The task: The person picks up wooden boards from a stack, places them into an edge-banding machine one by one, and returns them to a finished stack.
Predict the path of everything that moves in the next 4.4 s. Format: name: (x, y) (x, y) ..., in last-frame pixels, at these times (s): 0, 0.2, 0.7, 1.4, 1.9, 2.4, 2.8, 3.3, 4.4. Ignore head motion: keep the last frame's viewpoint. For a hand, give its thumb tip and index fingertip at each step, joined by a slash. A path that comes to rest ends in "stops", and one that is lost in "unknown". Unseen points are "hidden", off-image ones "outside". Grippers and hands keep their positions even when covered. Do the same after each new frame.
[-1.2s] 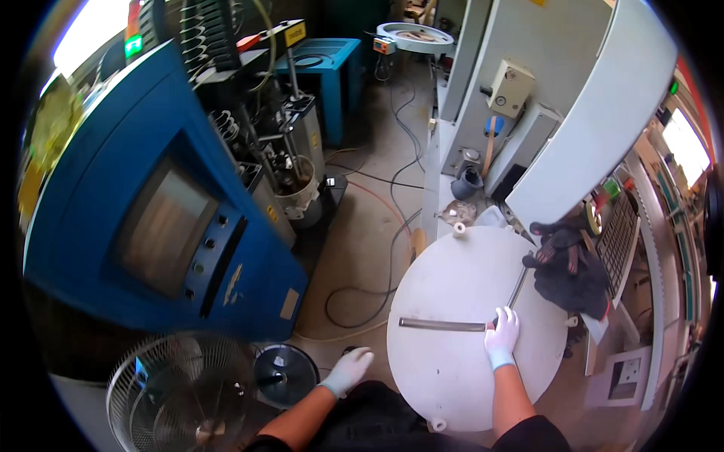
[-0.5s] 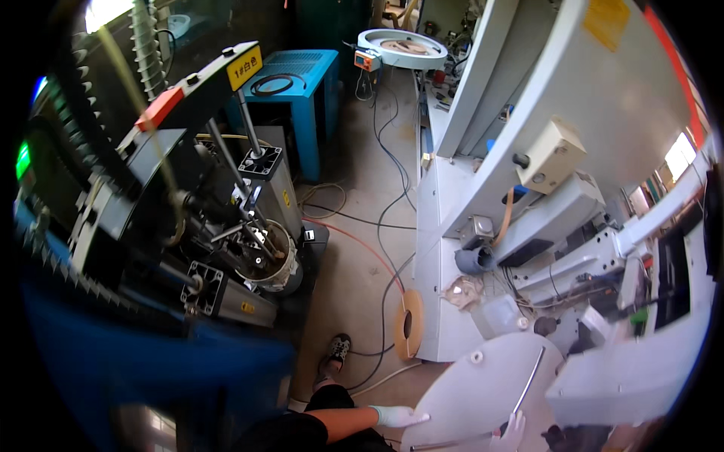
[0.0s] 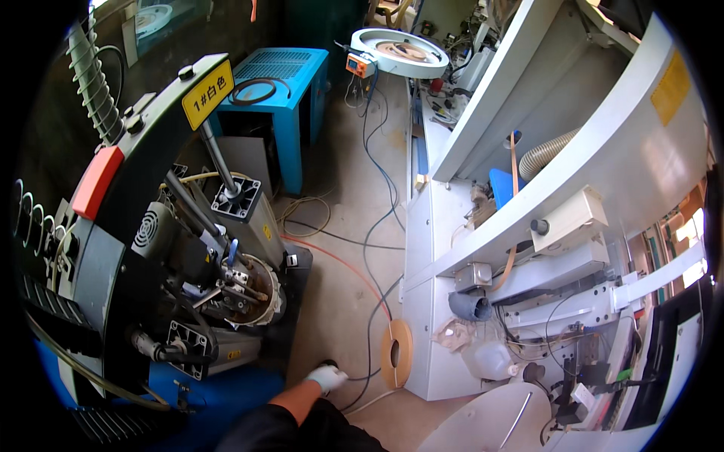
left hand: (347, 375)/(340, 374) (308, 331)/(306, 334) (338, 378)/(334, 375) (323, 377)/(316, 374) (325, 370)/(319, 370) (414, 389)/(419, 369) outside outside outside
right hand: outside/(503, 450) outside (483, 449)/outside (485, 448)/outside outside/(490, 451) outside outside outside unknown

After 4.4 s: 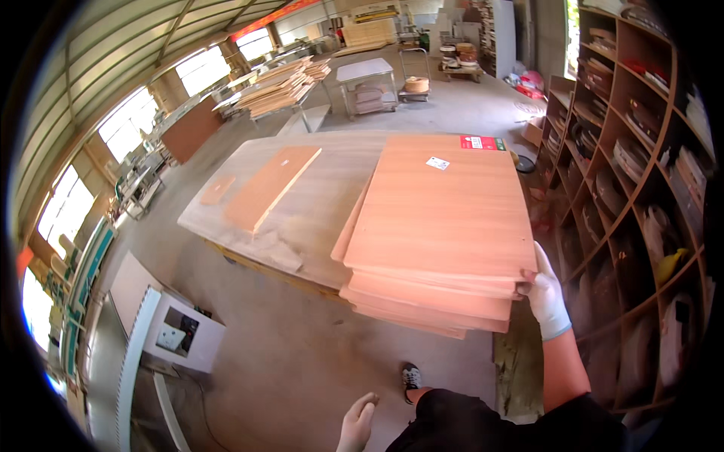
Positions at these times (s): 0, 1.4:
wooden board with white label and red-green sticker: (443, 206) (403, 326)
left hand: (373, 404)/(372, 392) (315, 301)/(338, 299)
right hand: (531, 272)/(533, 240) outside

